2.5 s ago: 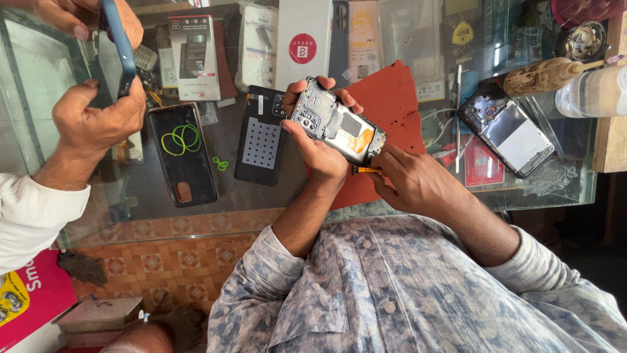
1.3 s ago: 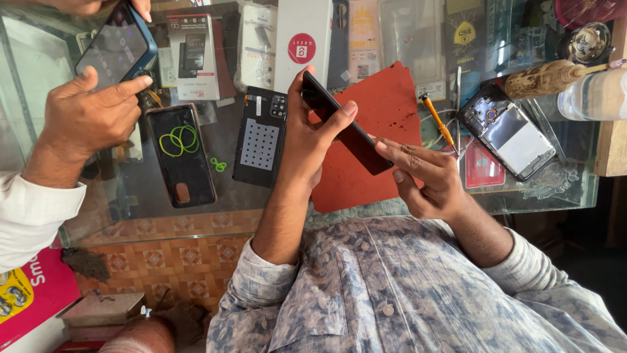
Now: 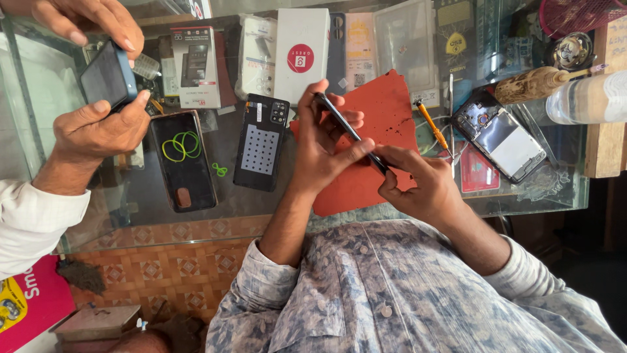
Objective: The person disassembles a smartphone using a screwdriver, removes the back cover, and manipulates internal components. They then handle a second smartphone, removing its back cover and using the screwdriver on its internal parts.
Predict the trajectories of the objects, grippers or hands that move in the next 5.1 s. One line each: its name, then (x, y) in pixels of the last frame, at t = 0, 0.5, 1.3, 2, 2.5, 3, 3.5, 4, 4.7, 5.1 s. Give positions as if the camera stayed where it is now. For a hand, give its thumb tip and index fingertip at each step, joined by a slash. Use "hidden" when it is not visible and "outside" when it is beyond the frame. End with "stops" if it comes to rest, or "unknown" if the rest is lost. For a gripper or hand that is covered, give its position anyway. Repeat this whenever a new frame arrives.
smartphone with orange flex cable: (350, 132) (364, 139) (378, 147) (386, 150) (347, 142) (330, 140) (318, 138) (304, 143) (307, 156) (314, 156)
black phone midframe: hidden hidden hidden hidden (363, 146) (360, 118) (383, 92) (341, 97) stops
small silver phone component: hidden hidden hidden hidden hidden (382, 171) (382, 171) (381, 171) (379, 108) (347, 96)
left hand: (369, 146)/(323, 84) (389, 172)/(361, 100) (409, 192)/(378, 109) (405, 182)/(369, 119) (368, 162)/(305, 85) (320, 136)/(311, 84) (286, 118)/(309, 85) (271, 125)/(296, 97) (242, 139)/(302, 108) (245, 131)/(305, 106)
right hand: (391, 172)/(384, 148) (394, 164)/(394, 154) (402, 155)/(390, 130) (416, 155)/(411, 145) (359, 158)/(351, 111) (392, 148)/(394, 141) (402, 128)/(406, 101) (388, 163)/(407, 153) (375, 116)/(390, 98) (346, 108)/(359, 88)

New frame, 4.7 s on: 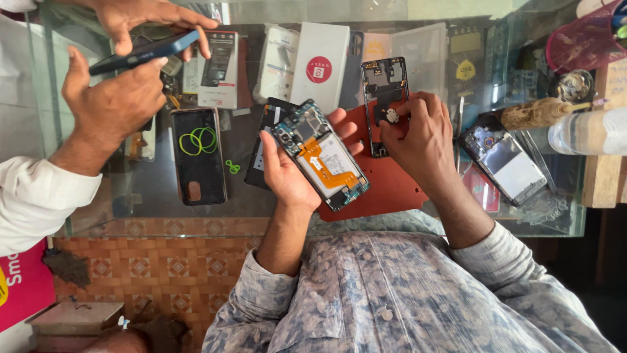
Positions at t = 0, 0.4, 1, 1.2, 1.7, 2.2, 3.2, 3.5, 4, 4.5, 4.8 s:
smartphone with orange flex cable: (319, 155) (323, 156) (314, 153) (312, 153) (315, 156) (325, 158) (323, 157) (315, 153) (280, 132) (213, 125) (32, 18)
small silver phone component: (392, 116) (363, 102) stops
left hand: (258, 133)/(319, 109) (262, 125)/(323, 106) (252, 121)/(316, 101) (249, 127)/(310, 102) (256, 124)/(312, 105) (268, 125)/(291, 102) (288, 130)/(308, 124) (286, 124)/(334, 112) (277, 147)/(308, 128) (193, 166)/(212, 138) (141, 159)/(172, 121)
right hand: (386, 125)/(403, 108) (359, 115)/(374, 96) (387, 158)/(388, 155) (375, 178)/(368, 186) (373, 178)/(380, 194) (388, 175)/(381, 194) (378, 157)/(364, 179) (367, 161)/(358, 177) (346, 176)/(336, 171) (475, 144)/(484, 141) (480, 176)/(519, 138)

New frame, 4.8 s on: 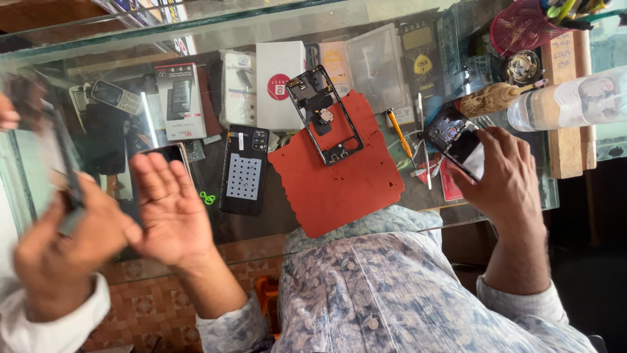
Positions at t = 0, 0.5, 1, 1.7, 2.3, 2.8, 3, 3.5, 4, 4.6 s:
black phone midframe: (324, 115) (324, 115) (305, 130) (259, 160) (246, 166) (220, 186) (211, 190) (211, 188) (213, 182) (205, 186)
small silver phone component: (325, 115) (325, 116) (305, 132) (262, 162) (257, 165) stops
black back cover with dotted gray patch: (244, 170) (244, 170) (244, 170) (244, 170) (226, 184) (216, 193) (208, 200) (212, 210) (212, 210) (218, 199)
black smartphone with silver battery: (465, 149) (462, 145) (462, 142) (455, 141) (453, 142) (452, 139) (452, 139) (455, 137) (449, 152) (449, 152)
left hand: (114, 210)/(140, 168) (343, 173)/(337, 156) (300, 179)/(297, 174) (256, 216)/(243, 201) (263, 199)/(214, 183) (240, 216)/(190, 202) (231, 219)/(183, 210) (232, 214)/(188, 213) (233, 209)/(188, 209) (222, 223)/(177, 223)
right hand: (453, 170)/(482, 128) (457, 170)/(485, 128) (459, 170)/(486, 126) (451, 168)/(476, 127) (447, 169)/(472, 128) (448, 168)/(471, 127) (449, 167)/(472, 128) (450, 167)/(475, 130) (365, 198)/(369, 175) (260, 210)/(231, 189)

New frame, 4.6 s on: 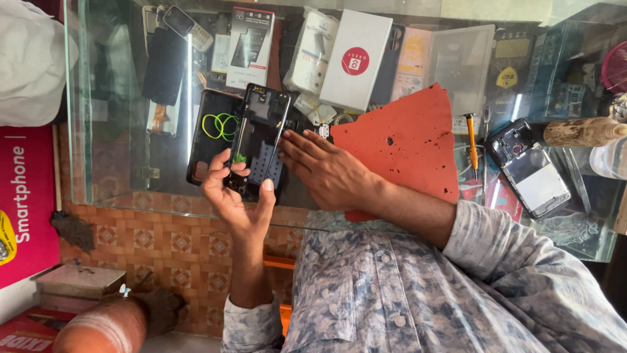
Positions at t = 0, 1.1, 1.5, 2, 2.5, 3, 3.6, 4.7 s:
small silver phone component: (323, 130) (323, 130) (313, 130) (257, 162) (263, 159) stops
black smartphone with silver battery: (528, 169) (528, 169) (528, 169) (528, 169) (524, 168) (534, 173) (500, 160) (535, 165)
left hand: (269, 181)/(227, 169) (327, 137)/(309, 121) (318, 130)/(307, 125) (251, 159)/(244, 163) (388, 162)/(383, 149) (424, 210)/(411, 156) (428, 206)/(420, 158) (470, 206)/(480, 160)
right hand: (307, 179)/(284, 150) (385, 170)/(386, 164) (400, 179)/(399, 174) (401, 175)/(401, 171) (502, 192)/(546, 159) (513, 203)/(565, 166) (486, 192)/(529, 150) (523, 192)/(561, 155)

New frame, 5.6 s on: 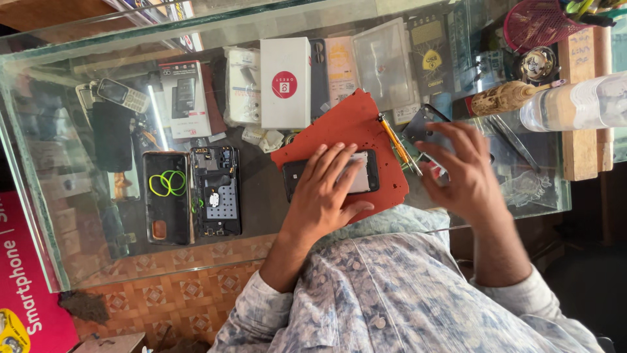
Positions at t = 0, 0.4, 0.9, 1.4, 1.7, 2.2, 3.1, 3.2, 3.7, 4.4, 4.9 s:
dark blue-gray phone back cover: (436, 137) (448, 126) (451, 124) (460, 134) (460, 134) (454, 130) (458, 133) (458, 133) (458, 133) (454, 133) (459, 138)
left hand: (375, 206)/(356, 160) (377, 199)/(366, 158) stops
right hand: (421, 168)/(418, 145) (440, 157)/(446, 130) (442, 149)/(448, 127) (418, 174)/(427, 162) (422, 167)/(426, 164) (464, 147)/(461, 139) (450, 161)/(457, 163) (448, 162)/(459, 165) (453, 161)/(458, 158) (461, 150)/(469, 148) (462, 163)/(471, 152)

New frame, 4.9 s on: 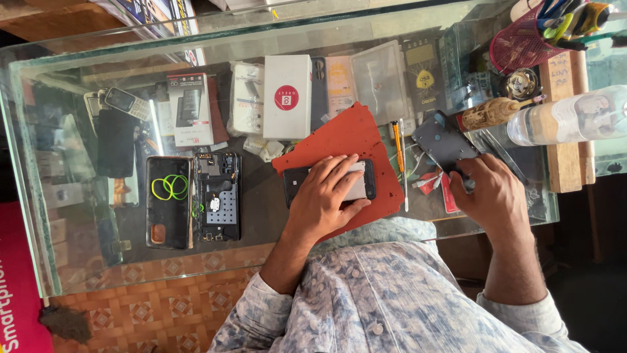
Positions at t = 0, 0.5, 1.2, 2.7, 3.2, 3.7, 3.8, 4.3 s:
orange screwdriver: (399, 147) (396, 144) (373, 185) (365, 195) (367, 188) (357, 197) (363, 187) (374, 180)
dark blue-gray phone back cover: (450, 150) (456, 162) stops
left hand: (369, 203)/(357, 171) (366, 199)/(349, 170) (354, 198)/(344, 171) (351, 196)/(343, 171) (353, 197)/(345, 171) (352, 196)/(344, 171) (352, 196)/(344, 171) (362, 199)/(353, 188)
right hand: (453, 174)/(461, 164) (391, 156)/(403, 145) (374, 188)/(395, 164) (365, 192)/(370, 178) (359, 190)/(376, 167) (369, 193)/(372, 183) (361, 194)/(372, 173) (376, 181)/(395, 154)

